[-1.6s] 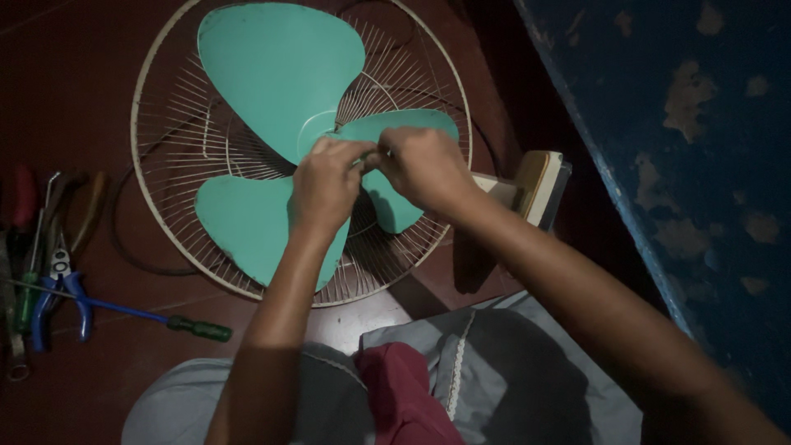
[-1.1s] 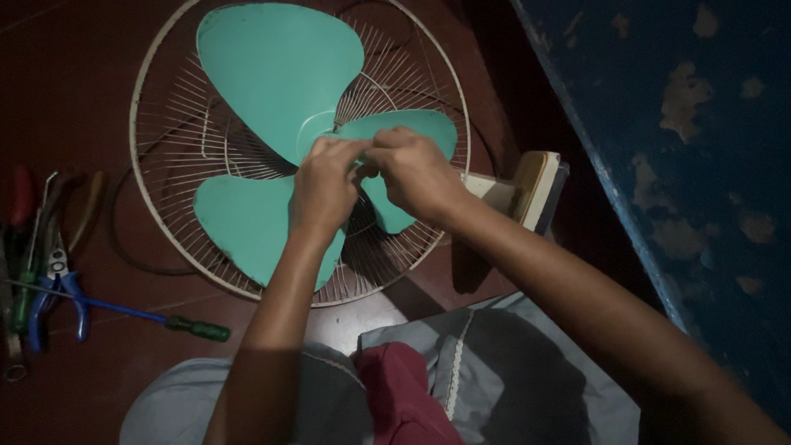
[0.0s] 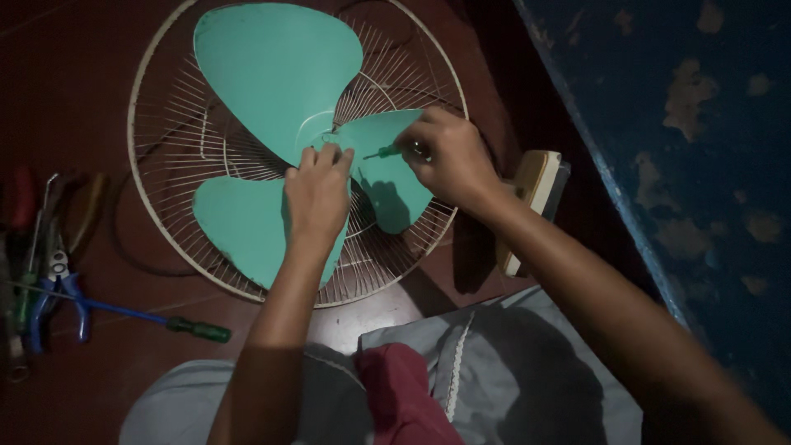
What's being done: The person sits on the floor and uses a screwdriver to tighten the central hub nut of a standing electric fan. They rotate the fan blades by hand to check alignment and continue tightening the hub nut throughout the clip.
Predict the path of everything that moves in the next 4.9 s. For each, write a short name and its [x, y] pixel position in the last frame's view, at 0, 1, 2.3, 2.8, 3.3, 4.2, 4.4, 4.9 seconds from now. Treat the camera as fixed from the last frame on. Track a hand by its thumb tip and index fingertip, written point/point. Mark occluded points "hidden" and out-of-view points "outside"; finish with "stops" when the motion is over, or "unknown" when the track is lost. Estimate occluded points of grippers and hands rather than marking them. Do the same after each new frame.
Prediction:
small green-handled screwdriver: [393, 150] [385, 140] [382, 137] [381, 134] [368, 142] [371, 153] [362, 157] [371, 154]
left hand: [339, 173]/[349, 149] [325, 174]/[345, 148] [329, 174]/[339, 144] [328, 175]/[340, 145] [342, 167]/[345, 140] [356, 165]/[363, 146] stops
right hand: [407, 154]/[400, 143] [395, 146]/[398, 133] [397, 124]/[400, 119] [402, 119]/[406, 117] [363, 140]/[381, 141] [359, 161]/[377, 151] [365, 168]/[370, 157] [364, 169]/[378, 151]

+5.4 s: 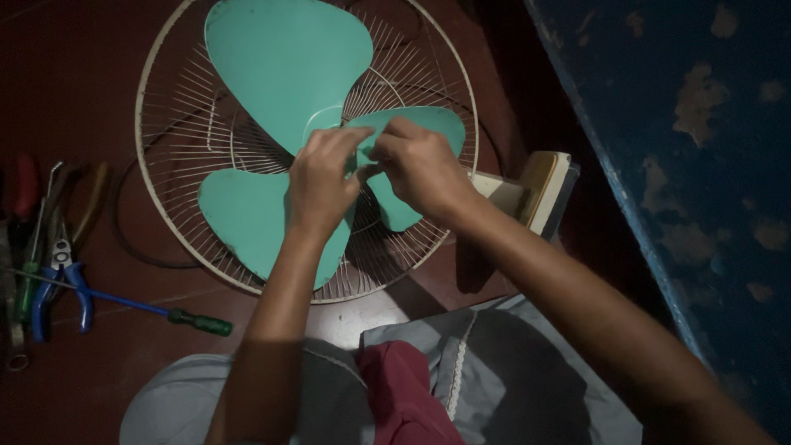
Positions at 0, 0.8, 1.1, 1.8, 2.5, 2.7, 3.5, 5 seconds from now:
small green-handled screwdriver: [372, 155] [368, 152] [374, 154] [374, 149] [370, 154] [373, 150] [390, 137] [374, 143]
left hand: [362, 171]/[367, 131] [363, 164]/[362, 138] [368, 165]/[372, 141] [347, 159]/[347, 132] [359, 163]/[372, 137] [338, 158]/[340, 128] [340, 166]/[354, 147] [358, 156]/[370, 129]
right hand: [386, 162]/[377, 156] [378, 163]/[376, 153] [394, 166]/[379, 169] [380, 161]/[383, 154] [372, 163]/[379, 149] [390, 155]/[378, 158] [406, 137]/[401, 127] [371, 149]/[376, 138]

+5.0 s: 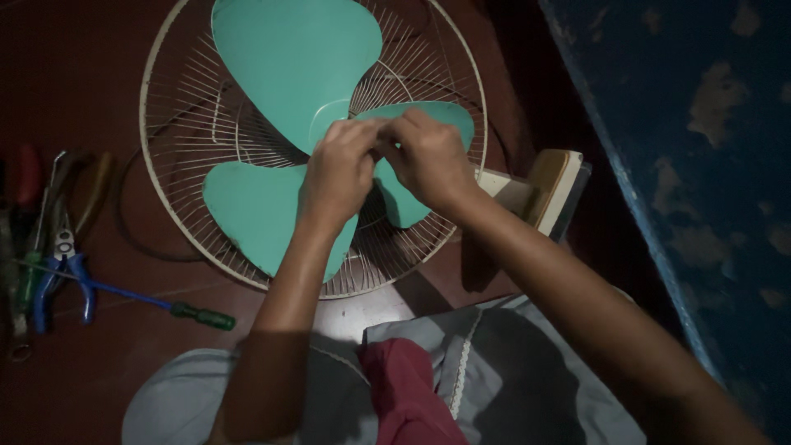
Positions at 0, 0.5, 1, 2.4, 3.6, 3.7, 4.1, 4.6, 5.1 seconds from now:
small green-handled screwdriver: [384, 138] [392, 146] [379, 155] [388, 151] [384, 152] [382, 153] [385, 156] [380, 152] [379, 155]
left hand: [367, 152]/[381, 124] [375, 159]/[386, 136] [362, 156]/[381, 138] [377, 158]/[381, 138] [375, 158]/[380, 141] [373, 158]/[379, 140] [367, 159]/[380, 140] [376, 161]/[382, 139] [364, 161]/[370, 142]
right hand: [381, 145]/[387, 133] [382, 150]/[401, 147] [384, 164]/[374, 160] [383, 162]/[399, 137] [382, 163]/[393, 153] [390, 169]/[388, 152] [392, 180]/[382, 147] [391, 169]/[387, 156] [378, 187]/[382, 147]

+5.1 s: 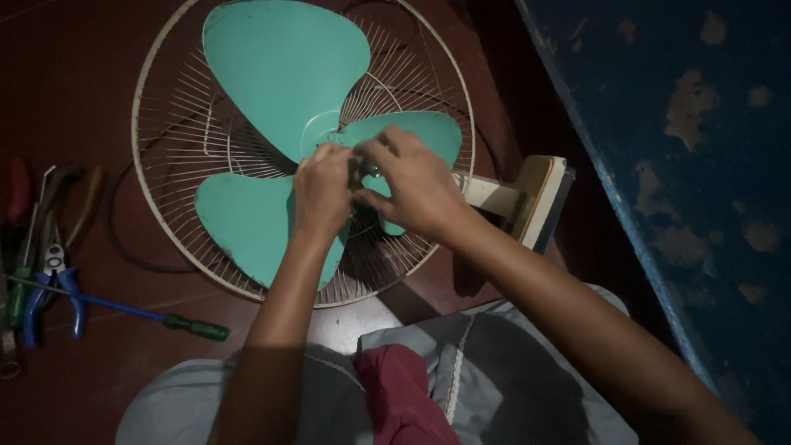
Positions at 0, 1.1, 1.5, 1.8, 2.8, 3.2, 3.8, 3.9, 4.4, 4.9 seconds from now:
small green-handled screwdriver: [366, 166] [366, 166] [369, 162] [367, 161] [382, 148] [379, 148] [381, 140] stops
left hand: [352, 172]/[357, 154] [358, 169]/[368, 153] [354, 170]/[367, 151] [359, 173]/[363, 149] [339, 166]/[343, 143] stops
right hand: [366, 197]/[368, 158] [386, 177]/[370, 155] [360, 176]/[386, 172] [380, 174]/[380, 162] [393, 159]/[393, 139] [395, 155]/[388, 139] [396, 140]/[387, 126] [395, 140]/[388, 125] [395, 128]/[387, 114] [395, 135]/[388, 120]

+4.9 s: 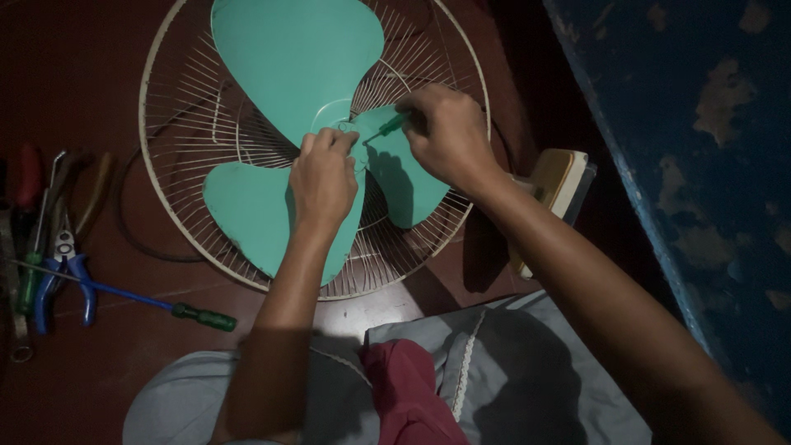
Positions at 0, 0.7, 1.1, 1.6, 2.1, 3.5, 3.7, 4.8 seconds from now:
small green-handled screwdriver: [394, 124] [391, 121] [391, 117] [383, 122] [383, 123] [396, 132] [387, 134] [370, 154]
left hand: [352, 160]/[354, 133] [350, 159]/[355, 132] [351, 158]/[355, 131] [350, 160]/[355, 132] [350, 159]/[354, 132] [351, 159]/[357, 131] [352, 159]/[356, 131] [358, 157]/[373, 133]
right hand: [411, 124]/[403, 108] [408, 118]/[399, 105] [414, 105]/[405, 95] [395, 119]/[385, 104] [396, 119]/[386, 106] [390, 136]/[389, 126] [386, 142]/[385, 131] [371, 146]/[393, 151]

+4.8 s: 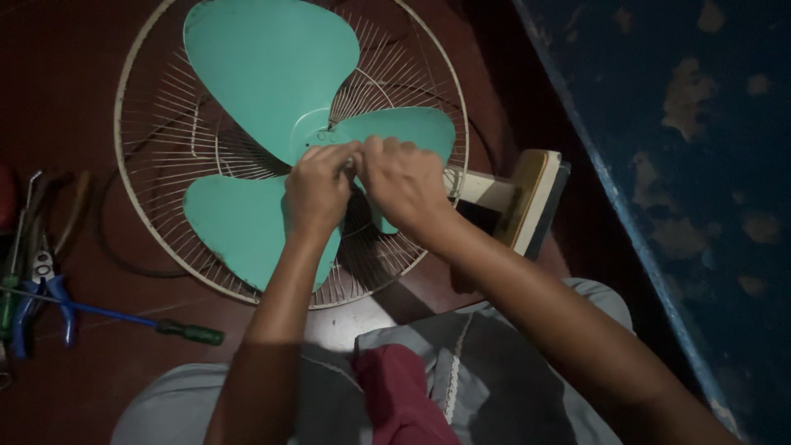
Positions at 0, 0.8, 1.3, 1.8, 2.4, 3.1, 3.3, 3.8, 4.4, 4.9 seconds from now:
small green-handled screwdriver: [355, 162] [356, 159] [354, 163] [357, 166] [354, 166] [365, 165] [357, 162] [361, 167] [361, 156] [390, 151]
left hand: [343, 165]/[357, 141] [346, 170]/[354, 143] [348, 168]/[358, 145] [356, 182]/[355, 153] [346, 176]/[358, 150] [353, 176]/[364, 154] [351, 172]/[360, 145] [354, 173]/[359, 151] [338, 169]/[338, 134] [338, 167]/[345, 150]
right hand: [355, 155]/[377, 158] [351, 184]/[369, 153] [366, 174]/[368, 155] [352, 189]/[375, 159] [372, 187]/[362, 177] [354, 177]/[380, 171] [363, 182]/[376, 164] [351, 193]/[377, 159] [382, 168]/[366, 157] [400, 161]/[402, 145]

